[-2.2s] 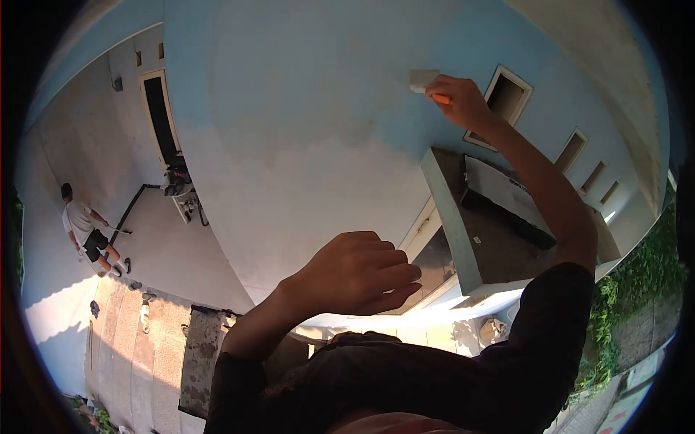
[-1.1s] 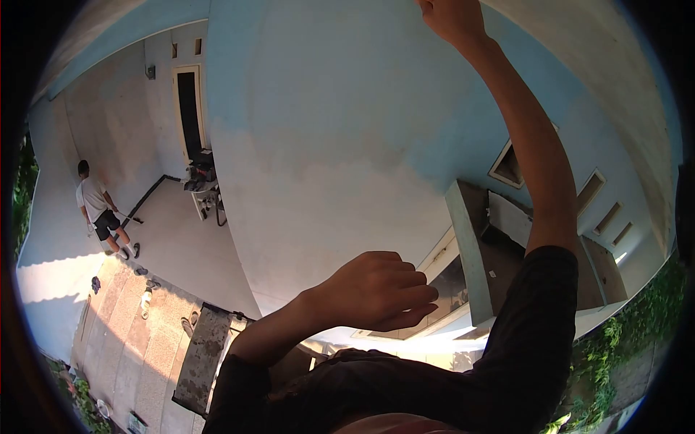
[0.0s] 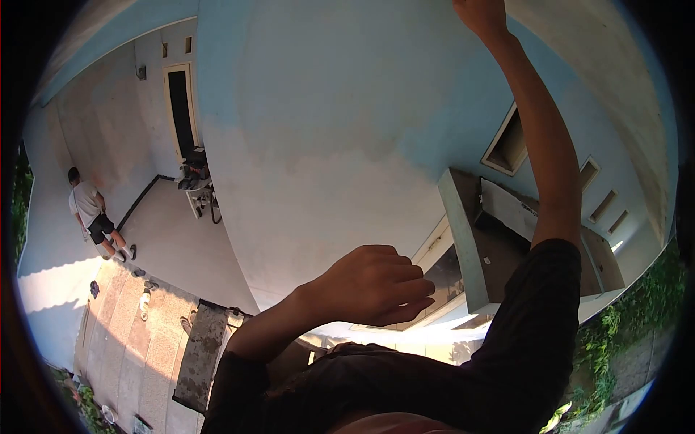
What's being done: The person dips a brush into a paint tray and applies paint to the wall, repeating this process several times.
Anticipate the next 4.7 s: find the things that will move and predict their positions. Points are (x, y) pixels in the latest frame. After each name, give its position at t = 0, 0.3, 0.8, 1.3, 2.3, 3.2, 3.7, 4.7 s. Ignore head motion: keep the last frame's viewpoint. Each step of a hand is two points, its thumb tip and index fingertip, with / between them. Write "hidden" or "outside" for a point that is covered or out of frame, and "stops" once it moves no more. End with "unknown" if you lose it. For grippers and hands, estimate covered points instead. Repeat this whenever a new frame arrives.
paintbrush with orange-tipped handle: hidden (456, 7) (511, 13) (492, 45) (451, 109) (425, 276) (367, 284) (451, 305)
left hand: (427, 300)/(420, 292) (420, 297)/(419, 292) (425, 298)/(420, 291) (425, 299)/(422, 292) (421, 303)/(421, 300) (411, 323)/(507, 314) (397, 378)/(449, 395) (443, 275)/(443, 270)
right hand: outside (459, 8)/(458, 7) (491, 10)/(491, 9) outside/(486, 0) (453, 118)/(451, 116) (432, 312)/(436, 308) (371, 298)/(373, 293) (453, 325)/(464, 315)

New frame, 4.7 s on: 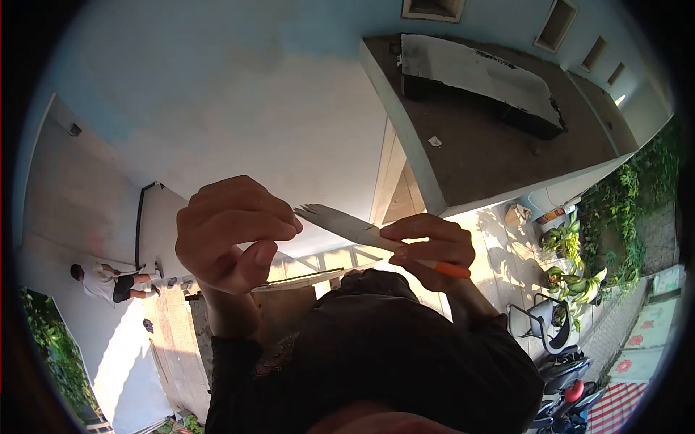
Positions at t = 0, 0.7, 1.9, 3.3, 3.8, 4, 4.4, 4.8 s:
paintbrush with orange-tipped handle: (375, 238) (558, 64) (525, 59) (525, 53) (536, 50) (552, 51) (548, 92) (407, 95)
left hand: (282, 239)/(286, 227) (328, 218)/(335, 216) (326, 205)/(330, 204) (324, 215)/(328, 215) (317, 216)/(321, 215) (312, 215)/(314, 215) (269, 210)/(275, 212) (216, 226)/(223, 227)
right hand: (389, 262)/(393, 251) (568, 58)/(571, 56) (525, 40)/(531, 45) (531, 34)/(528, 36) (552, 40)/(549, 45) (574, 62)/(567, 60) (582, 152)/(564, 127) (463, 147)/(441, 112)

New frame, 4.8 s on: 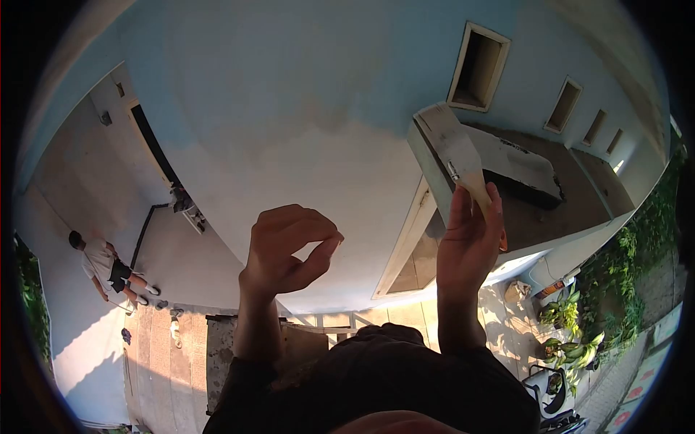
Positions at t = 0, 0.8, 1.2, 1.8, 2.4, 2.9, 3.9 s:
paintbrush with orange-tipped handle: (468, 170) (387, 139) (467, 155) outside (425, 20) (399, 100) outside
left hand: (328, 237)/(335, 239) (324, 244)/(329, 243) (322, 241)/(328, 243) (353, 239)/(348, 242) (374, 240)/(367, 241) (377, 243)/(372, 244) (380, 243)/(372, 243)
right hand: (500, 206)/(487, 184) (411, 160)/(405, 153) (500, 196)/(492, 177) outside (430, 21)/(429, 15) (402, 97)/(399, 92) outside

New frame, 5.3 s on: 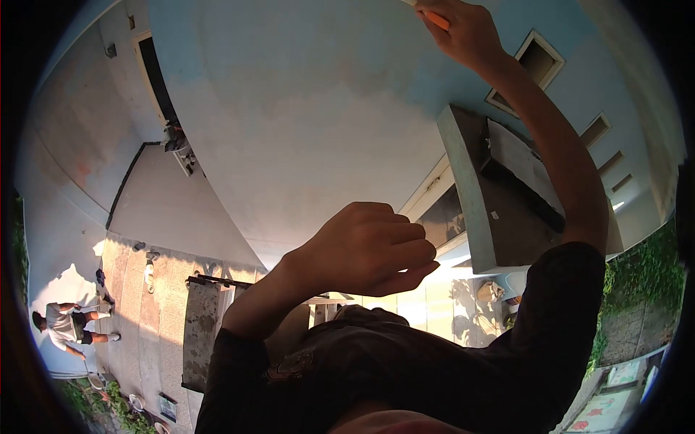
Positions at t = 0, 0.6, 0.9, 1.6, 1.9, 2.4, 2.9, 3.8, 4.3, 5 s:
paintbrush with orange-tipped handle: (424, 10) (417, 9) (421, 14) (597, 218) (589, 245) (591, 255) (589, 252) (587, 254) (587, 258) (604, 208)
paint-coated black paint tray: (523, 174) (523, 174) (523, 174) (523, 174) (526, 175) (527, 179) (535, 183) (539, 187) stops
left hand: (422, 261)/(415, 260) (420, 268)/(416, 266) (423, 269)/(414, 267) (465, 173)/(470, 162) (485, 128)/(477, 134) (494, 128)/(492, 133) (504, 131)/(502, 137) (509, 141)/(506, 144) (513, 128)/(510, 136) (503, 158)/(507, 150)
right hand: (418, 24)/(414, 17) (421, 14)/(419, 10) (426, 18)/(425, 13) (592, 244)/(600, 238) (588, 276)/(592, 269) (587, 284)/(593, 280) (586, 281)/(591, 276) (585, 279)/(589, 275) (585, 285)/(589, 281) (620, 206)/(617, 207)

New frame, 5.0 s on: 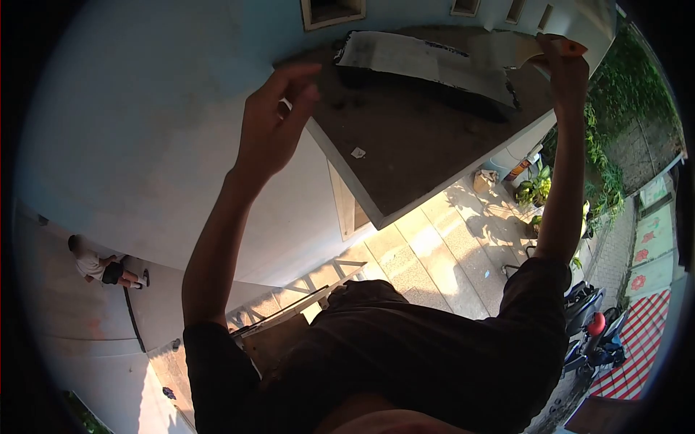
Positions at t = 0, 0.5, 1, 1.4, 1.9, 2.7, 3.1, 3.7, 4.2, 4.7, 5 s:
paintbrush with orange-tipped handle: (522, 49) (474, 32) (358, 157) (197, 81) (197, 140) (200, 54) (233, 140) (192, 130) (134, 72) (131, 87) hidden
left hand: (312, 92)/(317, 75) (334, 239)/(345, 231) (239, 279)/(244, 271) (216, 328)/(218, 318) (239, 327)/(243, 319) (260, 326)/(257, 321) (256, 324)/(254, 318) (254, 331)/(248, 323) (254, 339)/(248, 332) (248, 340)/(243, 341) (239, 360)/(227, 358)
right hand: (542, 36)/(541, 39) (482, 5)/(483, 9) (411, 203)/(417, 176) (205, 101)/(196, 98) (203, 141)/(197, 141) (202, 73)/(194, 74) (239, 147)/(232, 145) (203, 142)/(192, 145) (126, 76)/(118, 78) (128, 84)/(127, 84) unknown

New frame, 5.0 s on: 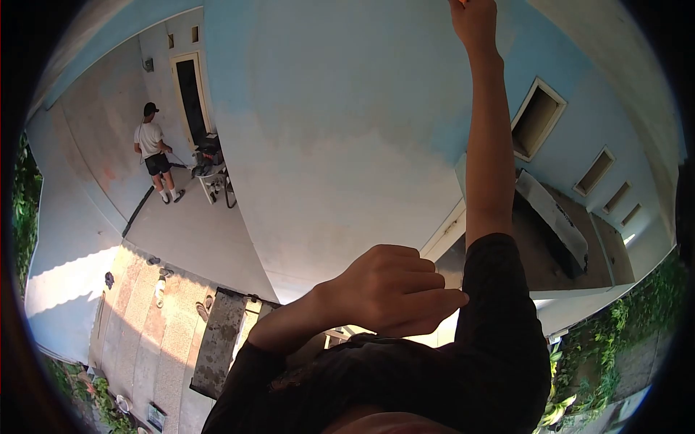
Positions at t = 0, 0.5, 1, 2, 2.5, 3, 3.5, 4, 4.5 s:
paintbrush with orange-tipped handle: (462, 2) (396, 131) (472, 41) (396, 218) (393, 214) (399, 162) outside (367, 112) (371, 57)
left hand: (445, 305)/(459, 294) (440, 312)/(464, 304) (437, 310)/(460, 306) (402, 220)/(424, 213) (391, 205)/(410, 198) (389, 213)/(405, 204) (357, 215)/(375, 207) (375, 237)/(394, 229) (402, 265)/(417, 257)
right hand: outside (401, 129)/(397, 127) (471, 47)/(467, 42) (415, 227)/(411, 226) (413, 220)/(411, 221) (405, 165)/(408, 156) outside (374, 113)/(373, 113) (374, 79)/(372, 79)

